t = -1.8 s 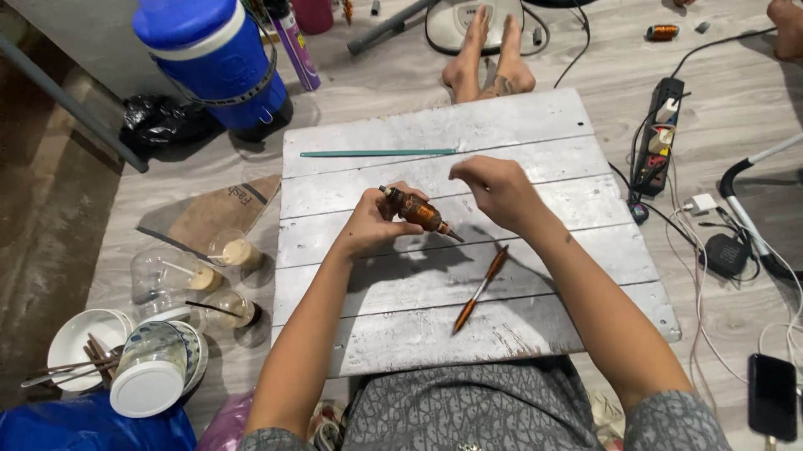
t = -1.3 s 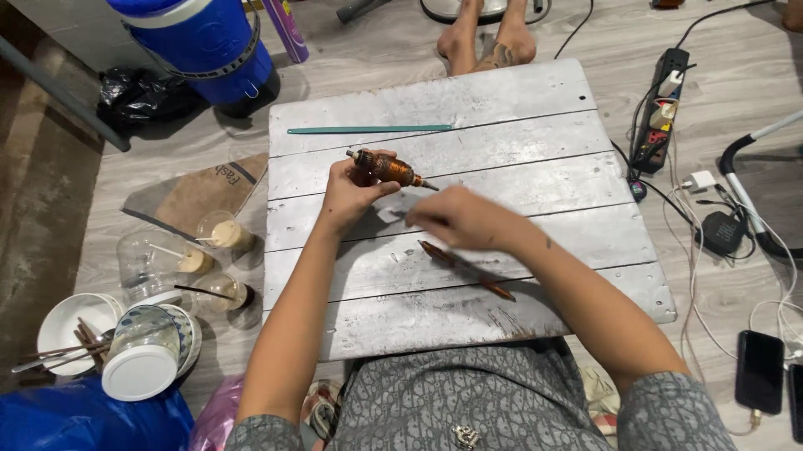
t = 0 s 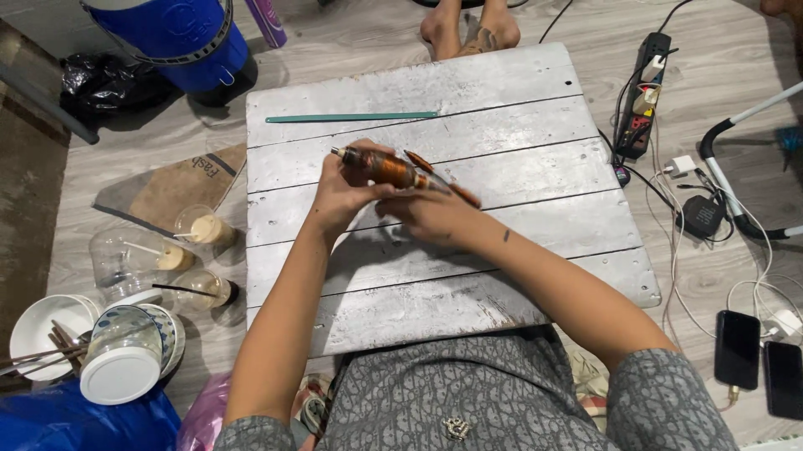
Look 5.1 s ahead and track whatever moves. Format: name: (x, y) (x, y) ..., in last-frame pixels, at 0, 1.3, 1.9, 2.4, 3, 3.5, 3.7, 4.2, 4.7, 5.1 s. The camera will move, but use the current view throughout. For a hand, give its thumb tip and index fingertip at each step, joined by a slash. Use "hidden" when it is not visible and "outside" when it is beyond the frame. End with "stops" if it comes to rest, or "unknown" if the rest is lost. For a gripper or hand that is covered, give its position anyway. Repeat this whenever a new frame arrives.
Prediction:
copper-wound motor armature: (388, 169) (406, 186) (378, 163) (391, 158) (392, 170) (403, 191) (398, 182) (372, 149) (406, 183) (387, 170)
thin rod with copper wire wound on both ends: (443, 180) (403, 257) (414, 260) (421, 265) (461, 275) (459, 273) (459, 273) (449, 275) (476, 273) (479, 271)
left hand: (399, 194)/(392, 160) (416, 213)/(415, 179) (390, 184)/(385, 156) (401, 179)/(395, 149) (401, 191)/(398, 163) (408, 213)/(411, 184) (399, 202)/(403, 169) (387, 162)/(377, 140) (411, 203)/(412, 174) (392, 190)/(389, 157)
right hand: (394, 220)/(388, 211) (444, 152)/(434, 147) (419, 195)/(413, 198) (399, 212)/(395, 214) (440, 150)/(434, 158) (447, 142)/(439, 150) (422, 162)/(415, 167) (403, 194)/(396, 197) (438, 147)/(426, 143) (401, 194)/(395, 192)

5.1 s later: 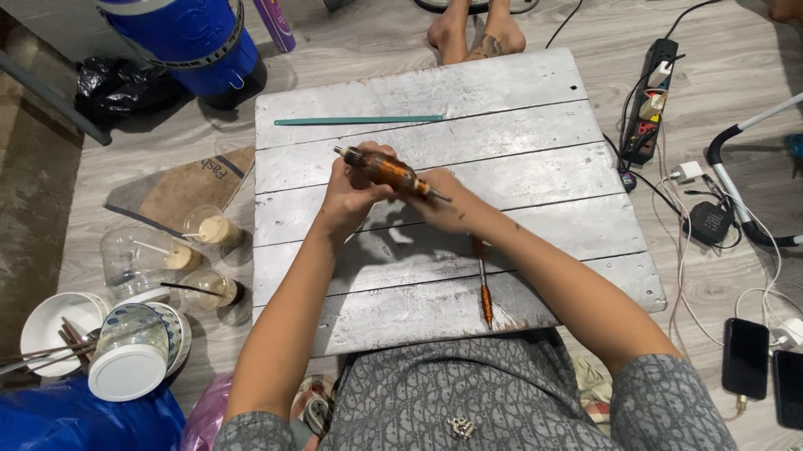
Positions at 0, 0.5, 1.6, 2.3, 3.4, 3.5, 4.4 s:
copper-wound motor armature: (390, 172) (379, 156) (385, 157) (415, 191) (406, 176) (396, 165) (402, 170)
thin rod with copper wire wound on both ends: (482, 273) (473, 281) (506, 271) hidden hidden hidden hidden
left hand: (394, 192)/(391, 159) (392, 168)/(384, 152) (396, 167)/(388, 154) (418, 217)/(418, 188) (412, 197)/(410, 169) (405, 184)/(400, 161) (405, 185)/(406, 160)
right hand: (404, 196)/(398, 194) (413, 184)/(406, 193) (413, 202)/(410, 194) (421, 177)/(418, 175) (415, 187)/(411, 187) (406, 205)/(401, 210) (409, 201)/(405, 203)

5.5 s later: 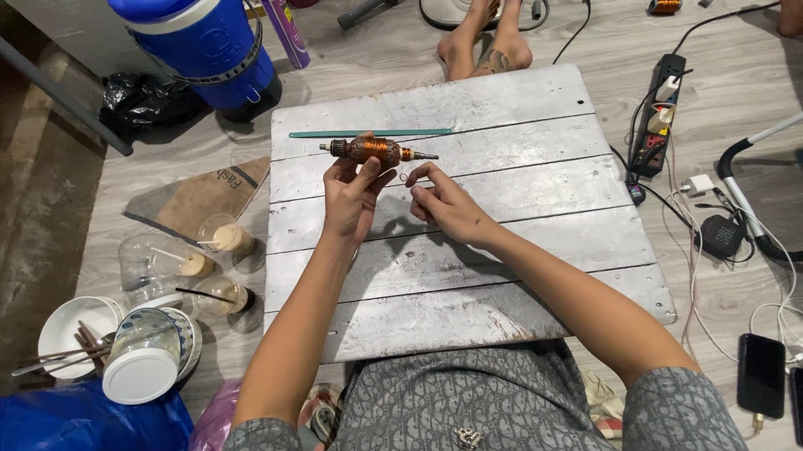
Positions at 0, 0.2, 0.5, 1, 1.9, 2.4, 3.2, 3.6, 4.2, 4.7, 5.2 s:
copper-wound motor armature: (375, 152) (380, 152) (393, 161) (386, 158) (396, 163) (401, 161) (388, 165) (389, 169) (389, 170) (387, 172) (398, 176)
left hand: (375, 159)/(375, 137) (378, 161)/(379, 138) (390, 169)/(392, 146) (382, 167)/(385, 143) (398, 172)/(399, 150) (404, 174)/(398, 150) (397, 173)/(390, 161) (400, 176)/(388, 161) (392, 171)/(388, 154) (395, 176)/(382, 175) (424, 195)/(414, 193)
right hand: (413, 190)/(408, 188) (415, 188)/(413, 190) (414, 185)/(413, 188) (417, 202)/(420, 205) (416, 196)/(409, 191) (413, 190)/(404, 185) (413, 199)/(412, 205) (421, 200)/(423, 197) (435, 205)/(438, 203) (451, 205)/(450, 202) (448, 205)/(449, 200)

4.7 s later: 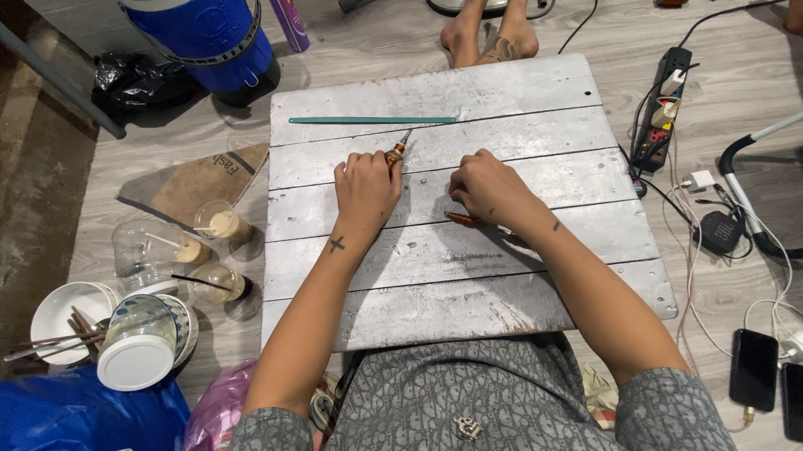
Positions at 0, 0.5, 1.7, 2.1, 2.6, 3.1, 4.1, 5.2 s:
left hand: (398, 165)/(384, 163) (427, 185)/(417, 182) (415, 190)/(418, 185) (400, 200)/(410, 186) (407, 186)/(407, 171) (433, 183)/(432, 172) (426, 184)/(424, 179) (426, 185)/(424, 181)
right hand: (455, 195)/(454, 192) (452, 195)/(453, 190) (428, 184)/(429, 179) (421, 197)/(415, 190) (445, 187)/(444, 168) (445, 172)/(454, 166) (440, 173)/(436, 167) (445, 174)/(450, 174)

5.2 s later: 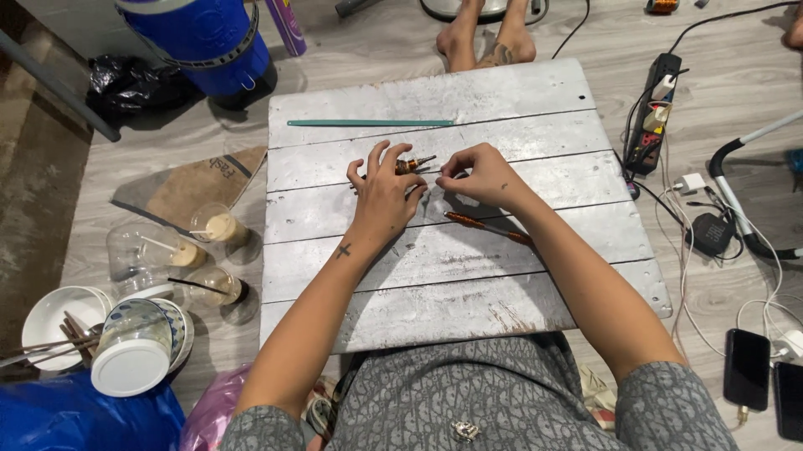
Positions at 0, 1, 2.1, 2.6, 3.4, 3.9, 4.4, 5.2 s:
right hand: (442, 182)/(446, 182) (444, 184)/(446, 175) (448, 181)/(444, 174) (447, 180)/(443, 172) (448, 179)/(444, 174) (448, 176)/(444, 176) (443, 183)/(447, 185) (436, 176)/(439, 160)

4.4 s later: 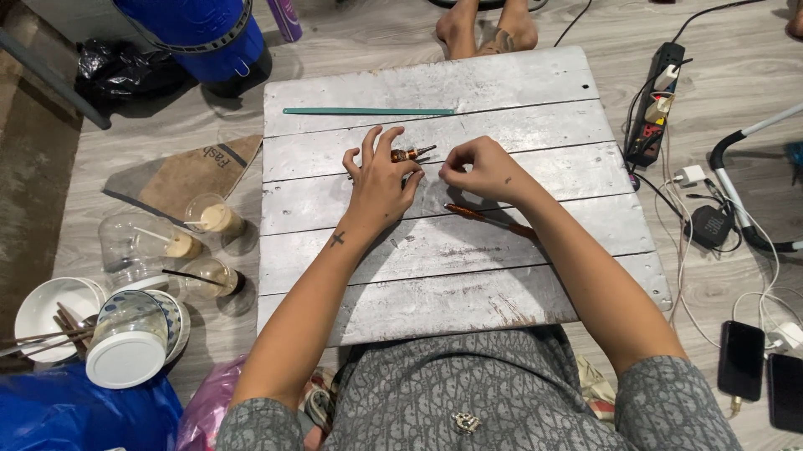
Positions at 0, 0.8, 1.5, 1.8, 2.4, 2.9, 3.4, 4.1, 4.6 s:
right hand: (444, 173)/(447, 176) (437, 166)/(439, 150) (436, 168)/(437, 159) (433, 168)/(433, 163) (433, 168)/(434, 167) (430, 168)/(425, 161) (436, 164)/(436, 162) (434, 175)/(434, 169) (436, 177)/(435, 171)

